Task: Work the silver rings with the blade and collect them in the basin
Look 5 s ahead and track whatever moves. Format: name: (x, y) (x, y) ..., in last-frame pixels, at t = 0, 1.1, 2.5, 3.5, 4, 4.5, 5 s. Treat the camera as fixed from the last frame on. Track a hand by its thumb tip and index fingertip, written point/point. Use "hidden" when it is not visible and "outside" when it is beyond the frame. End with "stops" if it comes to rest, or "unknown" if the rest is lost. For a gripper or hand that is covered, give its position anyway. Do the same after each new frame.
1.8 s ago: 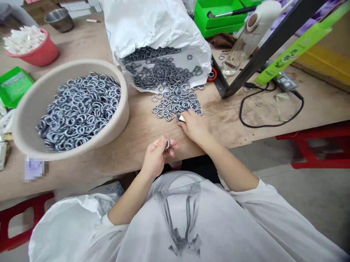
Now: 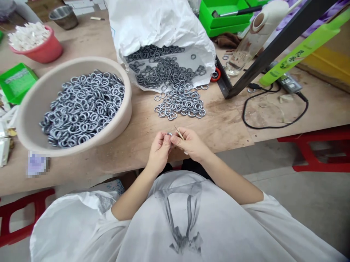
small blade with white handle: (180, 135) (172, 117) (170, 145) (175, 118) (170, 134) (168, 142) (161, 111)
bunch of silver rings: (170, 137) (160, 147) (165, 148) (155, 148) (162, 148) (162, 148) (151, 150)
left hand: (171, 134)/(171, 140) (163, 138)/(165, 136) (167, 135)/(166, 146) (156, 138)/(158, 136) (164, 133)/(164, 143) (163, 135)/(163, 147) (152, 139)/(153, 144)
right hand: (169, 136)/(174, 141) (172, 120)/(172, 115) (165, 146)/(178, 152) (170, 121)/(172, 124) (161, 137)/(164, 134) (165, 146)/(173, 152) (158, 117)/(159, 108)

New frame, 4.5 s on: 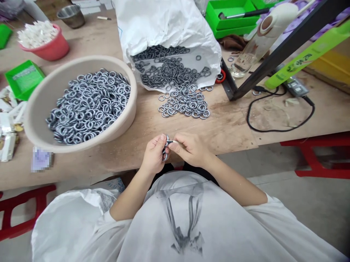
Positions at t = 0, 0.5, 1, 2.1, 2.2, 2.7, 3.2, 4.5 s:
small blade with white handle: (172, 142) (165, 111) (173, 126) (177, 118) (171, 118) (177, 130) (174, 140) (171, 119)
bunch of silver rings: (166, 148) (155, 149) (158, 138) (161, 151) (158, 149) (168, 146) (166, 147) (155, 149)
left hand: (167, 134)/(166, 146) (156, 139)/(157, 144) (167, 135)/(163, 135) (168, 138)/(166, 148) (164, 137)/(165, 141) (171, 132)/(170, 139) (172, 133)/(168, 143) (159, 139)/(159, 144)
right hand: (169, 146)/(176, 152) (161, 117)/(162, 108) (166, 129)/(175, 136) (171, 121)/(175, 120) (170, 123)/(172, 117) (168, 129)/(171, 135) (171, 142)/(183, 149) (171, 121)/(172, 122)

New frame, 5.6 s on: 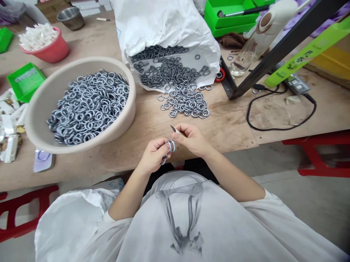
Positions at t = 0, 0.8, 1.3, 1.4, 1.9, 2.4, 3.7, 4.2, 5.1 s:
small blade with white handle: (174, 130) (179, 132) (182, 127) (182, 127) (185, 122) (187, 120) (178, 130) (162, 122) (175, 131)
bunch of silver rings: (169, 149) (156, 149) hidden hidden hidden hidden hidden hidden hidden
bunch of silver rings: hidden hidden hidden hidden hidden hidden (183, 164) (143, 139) (167, 146)
left hand: (172, 144)/(171, 151) (161, 144)/(163, 149) (97, 112)/(94, 112) (91, 110)/(94, 109) (177, 100)/(171, 88) (163, 116)/(163, 111) (181, 154)/(178, 167) (151, 137)/(150, 135) (171, 137)/(169, 149)
right hand: (172, 135)/(174, 139) (178, 130)/(186, 141) (182, 127)/(186, 138) (182, 127)/(186, 138) (185, 125)/(182, 129) (189, 122)/(184, 127) (177, 130)/(184, 141) (159, 125)/(162, 127) (165, 134)/(167, 139)

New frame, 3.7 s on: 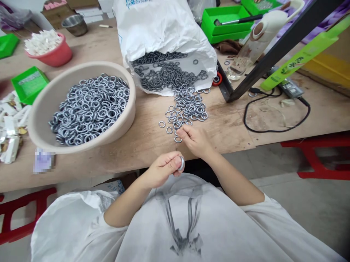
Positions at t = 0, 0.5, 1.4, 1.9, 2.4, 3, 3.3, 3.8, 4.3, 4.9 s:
small blade with white handle: (177, 132) (161, 124) (173, 132) (170, 142) (175, 124) (171, 138) (173, 139) (169, 146) (179, 140) (180, 136)
bunch of silver rings: (181, 164) (142, 140) (166, 147) (164, 142) (161, 151) (162, 149) (163, 151) (163, 146) (160, 147) (164, 148)
left hand: (179, 155)/(176, 168) (150, 138)/(150, 136) (170, 137)/(168, 150) (165, 133)/(165, 152) (164, 143)/(164, 159) (160, 135)/(169, 148) (166, 139)/(166, 147) (163, 138)/(163, 147) (162, 142)/(163, 144) (164, 137)/(165, 150)
right hand: (176, 131)/(183, 142) (159, 127)/(162, 128) (164, 135)/(166, 140) (167, 143)/(178, 150) (168, 126)/(173, 130) (161, 140)/(165, 145) (163, 143)/(163, 142) (165, 151)/(177, 155) (176, 143)/(178, 139) (170, 139)/(176, 145)

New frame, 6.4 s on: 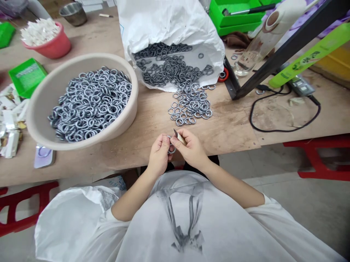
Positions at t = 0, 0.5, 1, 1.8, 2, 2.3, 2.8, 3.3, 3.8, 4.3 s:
small blade with white handle: (179, 137) (174, 146) (187, 120) (185, 130) (183, 129) (174, 141) (182, 120) (183, 132) (174, 141) (182, 121)
bunch of silver rings: (171, 146) (168, 151) (121, 127) hidden hidden hidden hidden hidden hidden hidden
bunch of silver rings: hidden hidden hidden (174, 138) (174, 138) (172, 138) (171, 142) (172, 136) (170, 140) (168, 146)
left hand: (169, 135)/(171, 142) (169, 137)/(168, 149) (120, 122)/(131, 126) (175, 133)/(174, 145) (177, 135)/(172, 149) (173, 132)/(169, 145) (173, 140)/(175, 142) (170, 129)/(173, 137) (170, 132)/(169, 143) (168, 140)/(168, 148)
right hand: (171, 137)/(172, 139) (172, 149)/(183, 154) (180, 124)/(184, 123) (172, 135)/(176, 133) (176, 133)/(175, 135) (171, 145)/(178, 151) (179, 125)/(182, 120) (171, 132)/(177, 137) (171, 143)/(182, 151) (180, 125)/(182, 121)

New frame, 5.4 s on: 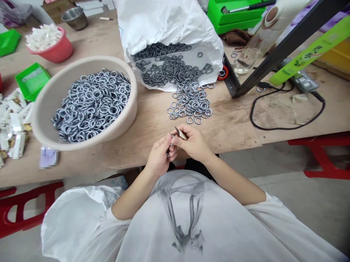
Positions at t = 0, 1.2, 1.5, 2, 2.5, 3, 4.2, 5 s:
small blade with white handle: (180, 133) (171, 144) (191, 118) (184, 134) (178, 136) (174, 146) (185, 133) (183, 136)
bunch of silver rings: (169, 149) (167, 144) (167, 150) (171, 143) (172, 151) (170, 149) (174, 154) (172, 146)
silver ring: (198, 121) (198, 121) (198, 121) (198, 121) (198, 121) (198, 121) (198, 121) (174, 137)
left hand: (173, 133)/(171, 148) (168, 134)/(167, 153) (171, 140)/(173, 153) (171, 133)/(175, 140) (175, 137)/(175, 149) (172, 139)/(171, 151) (177, 145)/(174, 159) (178, 135)/(174, 142)
right hand: (171, 136)/(172, 136) (168, 145)/(177, 151) (184, 122)/(189, 121) (174, 135)/(175, 138) (173, 141)/(173, 136) (172, 148)/(183, 154) (177, 134)/(181, 139) (173, 142)/(174, 133)

